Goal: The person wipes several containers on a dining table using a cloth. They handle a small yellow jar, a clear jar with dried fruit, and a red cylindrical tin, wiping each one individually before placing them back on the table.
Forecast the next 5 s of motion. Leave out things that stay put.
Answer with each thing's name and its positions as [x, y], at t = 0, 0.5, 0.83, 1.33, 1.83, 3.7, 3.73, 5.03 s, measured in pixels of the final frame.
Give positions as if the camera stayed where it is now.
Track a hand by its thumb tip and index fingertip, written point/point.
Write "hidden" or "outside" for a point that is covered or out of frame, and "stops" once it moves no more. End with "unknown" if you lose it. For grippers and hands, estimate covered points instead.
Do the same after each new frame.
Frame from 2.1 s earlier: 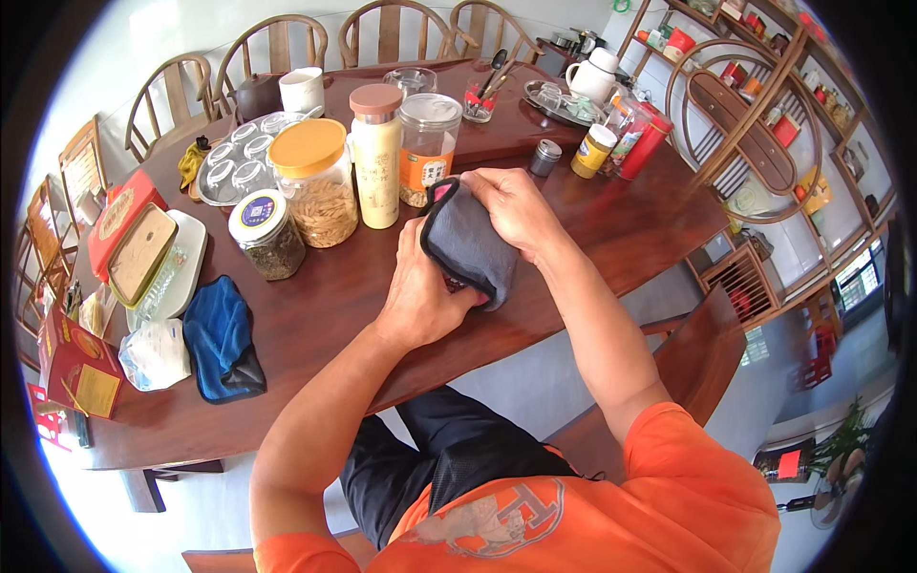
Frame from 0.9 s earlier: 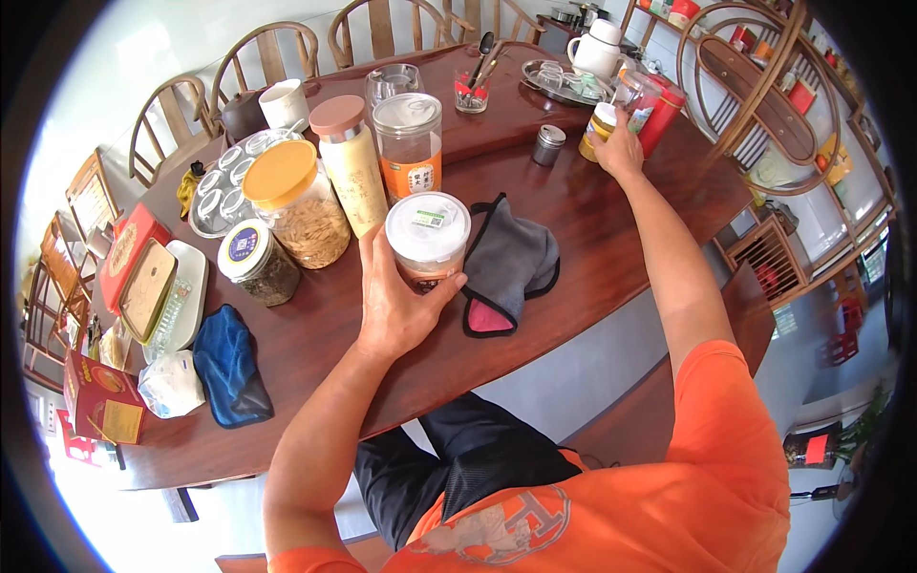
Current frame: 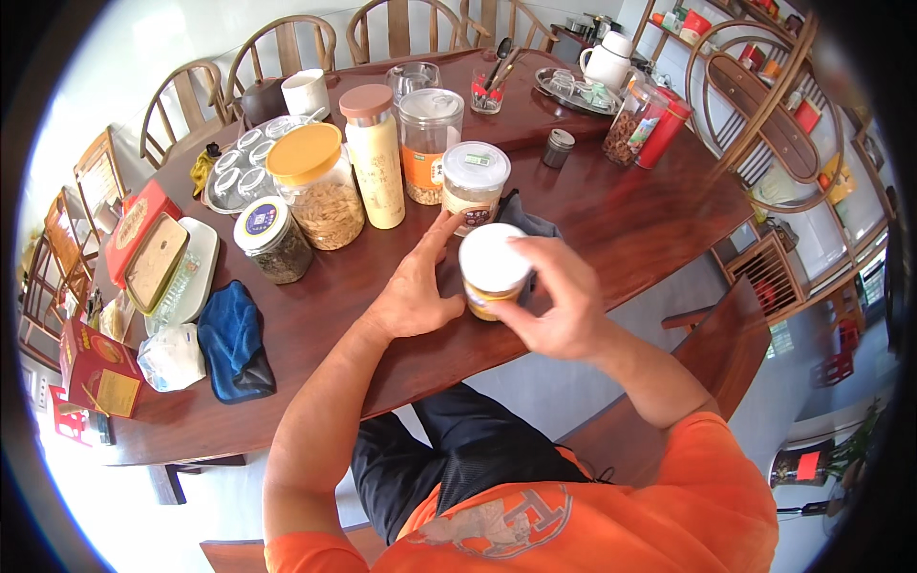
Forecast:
gray and pink cloth: [527, 229] [527, 229] [527, 229] [519, 265] [374, 287] [443, 294] [440, 290] [565, 197]
short clear tub with white lid: [473, 186] [467, 184] [489, 159] [491, 148] stops
small yellow jar with white lid: [494, 271] [418, 252] [407, 246] [409, 248] [393, 217] [370, 218] [344, 213] [368, 217]
left hand: [463, 297]/[459, 215] [455, 277]/[449, 232] [447, 261]/[424, 218] [451, 245]/[430, 219] [366, 193]/[423, 192] [440, 219]/[361, 183] [428, 211]/[357, 184] [345, 191]/[369, 172]
right hand: [492, 303]/[510, 244] [471, 255]/[467, 226] [477, 242]/[493, 192] [529, 232]/[531, 228] [430, 316]/[410, 262] [484, 216]/[456, 217] [487, 215]/[457, 215] [657, 192]/[605, 136]

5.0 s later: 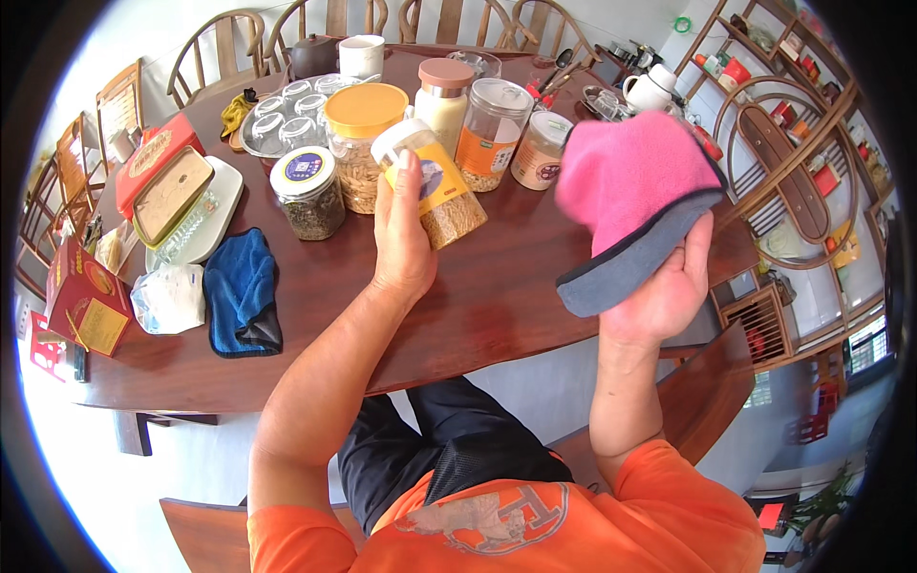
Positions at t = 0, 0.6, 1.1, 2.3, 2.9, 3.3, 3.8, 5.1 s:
gray and pink cloth: [635, 205] [514, 219] [496, 239] [580, 228] [480, 257] [503, 255] [531, 244] [512, 251]
small yellow jar with white lid: [431, 185] [500, 169] [471, 233] [480, 242] [480, 235] [480, 231] [470, 231] [587, 158]
left hand: [400, 157]/[421, 146] [453, 186]/[485, 163] [458, 188]/[473, 173] [512, 242]/[491, 194] [497, 266]/[499, 232] [497, 256]/[487, 207] [502, 232]/[464, 197] [490, 272]/[495, 259]
right hand: [698, 220]/[667, 160] [494, 202]/[539, 135] [494, 231]/[501, 169] [616, 220]/[580, 191] [476, 230]/[473, 203] [525, 209]/[488, 211] [476, 282]/[496, 216] [664, 145]/[698, 134]

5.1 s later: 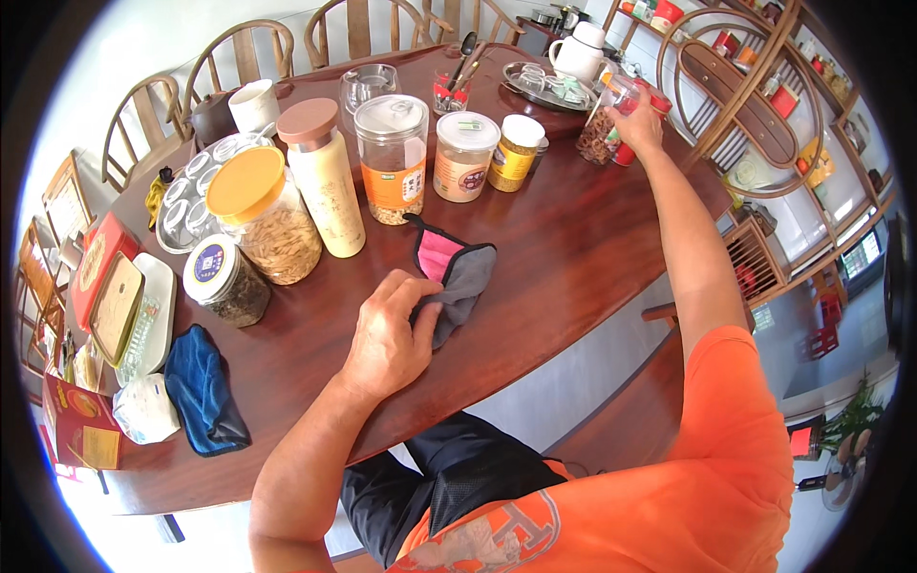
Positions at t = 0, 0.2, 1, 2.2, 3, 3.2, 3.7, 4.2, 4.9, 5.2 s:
gray and pink cloth: [453, 278] [456, 276] hidden [510, 272] [315, 369] [309, 332] [391, 378] [367, 335] [366, 415] [322, 374]
tall clear jar of dried fruit: [606, 120] [607, 118] [479, 330] [320, 332] [351, 392] [359, 407] [313, 382] [312, 363] [312, 384] [264, 318]
left hand: [433, 308]/[435, 293] [458, 323]/[444, 316] [461, 362]/[438, 233] [270, 344]/[330, 302] [319, 367]/[332, 332] [292, 357]/[328, 327] [272, 371]/[317, 325] [328, 370]/[320, 314] [313, 385]/[330, 332] [329, 395]/[320, 336]
right hand: [605, 107]/[641, 87] [601, 101]/[639, 85] [508, 272]/[520, 154] [576, 245]/[542, 206] [302, 376]/[262, 312] [290, 307]/[265, 240] [383, 377]/[349, 329] [350, 363]/[351, 266] [381, 458]/[348, 408] [338, 412]/[309, 365]

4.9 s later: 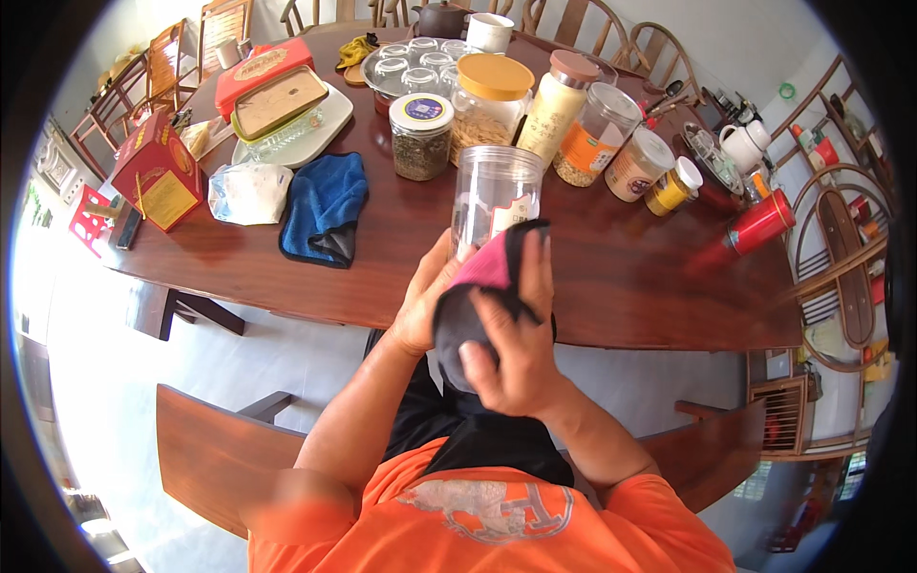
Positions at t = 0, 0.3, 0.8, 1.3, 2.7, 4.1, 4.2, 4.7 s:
gray and pink cloth: [484, 298] [473, 244] [501, 276] [486, 231] [488, 227] [446, 223] [457, 213] [465, 202]
tall clear jar of dried fruit: [494, 229] [480, 164] [475, 231] [468, 192] [466, 245] hidden hidden hidden
left hand: [461, 247]/[487, 224] [460, 267]/[474, 223] [451, 240]/[441, 191] [467, 244]/[444, 187] [436, 235]/[431, 192] [503, 309]/[471, 222] [500, 302]/[459, 217] [500, 322]/[491, 247]
right hand: [474, 339]/[478, 282] [466, 280]/[470, 230] [505, 258]/[510, 213] [470, 241]/[491, 189] [480, 204]/[494, 147] [446, 225]/[441, 169] [453, 224]/[467, 180] [437, 281]/[423, 236]

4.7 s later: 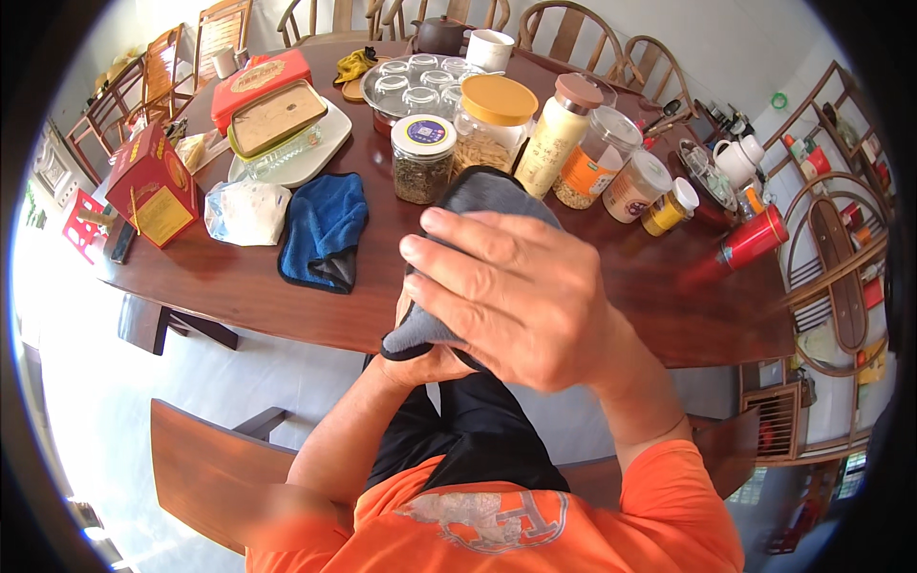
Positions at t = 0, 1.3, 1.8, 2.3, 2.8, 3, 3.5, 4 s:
gray and pink cloth: [473, 236] [484, 305] [506, 281] [519, 286] [475, 306] [473, 315] [529, 314] [515, 240]
tall clear jar of dried fruit: hidden [440, 241] [453, 335] [456, 363] [426, 251] [430, 255] [467, 309] [459, 245]
left hand: [502, 346]/[492, 272] [445, 300]/[406, 221] [405, 336]/[461, 294] [392, 319]/[503, 338] [449, 279]/[410, 255] [402, 272]/[391, 231] [472, 317]/[439, 244] [512, 307]/[444, 199]
right hand: [445, 315]/[431, 270] [450, 340]/[466, 289] [496, 277]/[487, 229] [514, 252]/[481, 238] [445, 323]/[438, 273] [439, 344]/[448, 283] [502, 341]/[486, 281] [493, 271]/[499, 215]

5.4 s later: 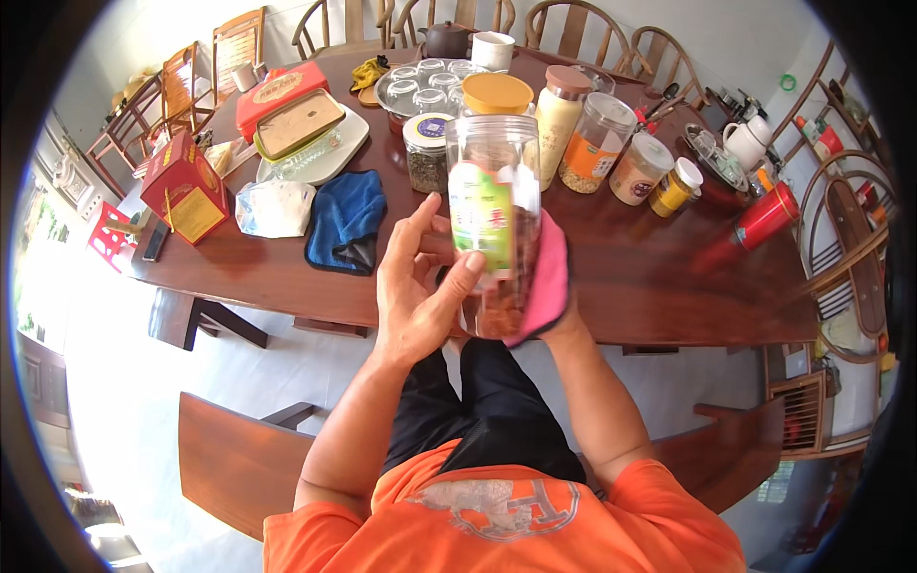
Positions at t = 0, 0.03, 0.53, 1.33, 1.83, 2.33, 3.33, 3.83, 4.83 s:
gray and pink cloth: [547, 279] [552, 285] [506, 295] [542, 263] [500, 254] [505, 272] [487, 314] [495, 353] [495, 353]
tall clear jar of dried fruit: [496, 226] [490, 234] [475, 238] [503, 296] [461, 294] [467, 330] [356, 172] [549, 205] [518, 240]
left hand: [472, 254]/[439, 198] [476, 258]/[440, 198] [467, 250]/[455, 218] [535, 356]/[475, 241] [499, 345]/[446, 240] [501, 355]/[457, 237] [348, 198]/[297, 165] [559, 291]/[503, 191] [490, 329]/[428, 234]
right hand: [506, 254]/[491, 214] [509, 253]/[486, 214] [490, 324]/[490, 250] [548, 229]/[518, 209] [535, 207]/[541, 160] [512, 253]/[571, 158] [510, 256]/[522, 235] [531, 291]/[600, 204] [487, 313]/[530, 239]

